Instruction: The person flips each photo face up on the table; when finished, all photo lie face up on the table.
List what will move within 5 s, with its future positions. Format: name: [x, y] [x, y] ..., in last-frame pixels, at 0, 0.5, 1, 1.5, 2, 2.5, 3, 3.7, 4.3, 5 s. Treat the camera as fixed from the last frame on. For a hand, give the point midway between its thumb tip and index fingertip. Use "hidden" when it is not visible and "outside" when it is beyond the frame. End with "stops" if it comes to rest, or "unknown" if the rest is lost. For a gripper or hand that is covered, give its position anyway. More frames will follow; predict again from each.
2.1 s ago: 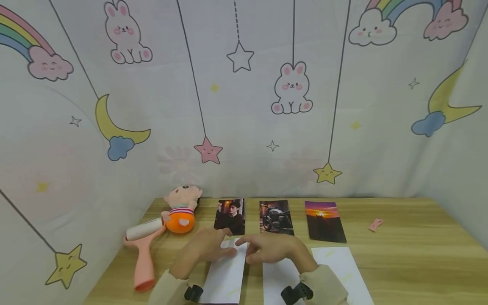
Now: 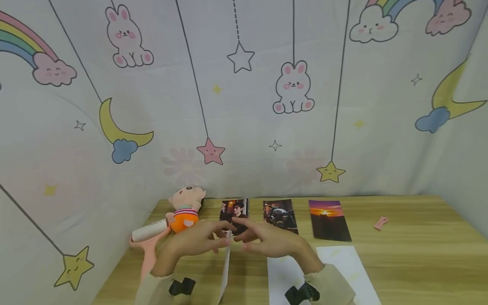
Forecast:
golden retriever photo: [226, 267] [218, 269] [219, 270] [222, 272] [222, 275] [225, 276] [226, 277] [225, 283] [236, 279] [236, 279]
left hand: [230, 234] [218, 238] [216, 240] [217, 246] [215, 252] [215, 255] [216, 257] [216, 256] [232, 248] [245, 245]
right hand: [232, 230] [233, 231] [235, 238] [235, 247] [236, 258] [238, 257] [239, 257] [241, 254] [256, 248] [273, 245]

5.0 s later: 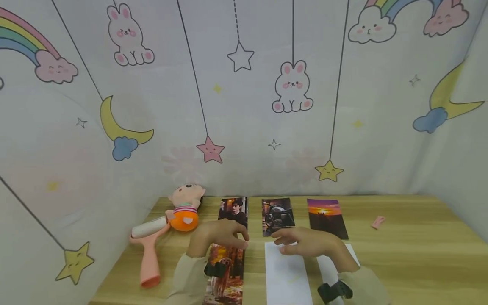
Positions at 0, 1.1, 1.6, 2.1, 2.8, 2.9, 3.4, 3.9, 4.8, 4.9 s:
left hand: [244, 243] [266, 238] [266, 241] [269, 243] [271, 233] [271, 233] [274, 239] [271, 244] [272, 239] [271, 237]
right hand: [270, 243] [286, 246] [289, 247] [287, 248] [292, 247] [291, 248] [290, 249] [290, 247] [287, 238] [287, 237]

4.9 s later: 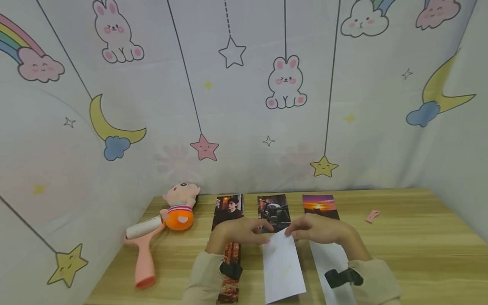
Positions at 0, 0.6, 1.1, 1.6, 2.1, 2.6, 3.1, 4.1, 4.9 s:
portrait photo of man in white shirt: [283, 264] [280, 261] [275, 260] [268, 259] [259, 265] [271, 270] [276, 271] stops
left hand: [267, 234] [269, 225] [270, 221] [264, 223] [254, 229] [254, 240] [256, 246] [258, 218] [292, 242]
right hand: [282, 234] [278, 226] [276, 222] [272, 225] [269, 238] [271, 245] [275, 247] [287, 236] [322, 242]

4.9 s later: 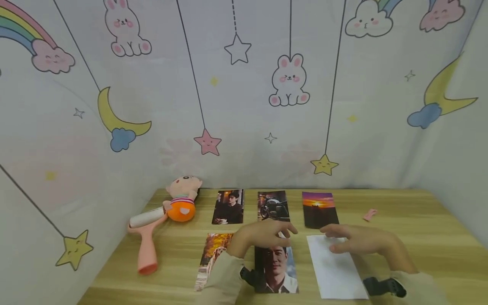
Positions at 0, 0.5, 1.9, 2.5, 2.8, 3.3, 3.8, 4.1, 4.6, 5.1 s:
dark photo with orange glow: [336, 266] [336, 266] [330, 264] [331, 266] [340, 267] [340, 259] [341, 253] [335, 252] [345, 257] [341, 261]
left hand: [290, 236] [309, 247] [315, 235] [314, 239] [314, 239] [316, 237] [333, 233] [333, 233] [327, 247] [318, 254]
right hand: [318, 238] [339, 238] [330, 244] [328, 244] [331, 241] [334, 234] [336, 222] [330, 216] [324, 229] [316, 238]

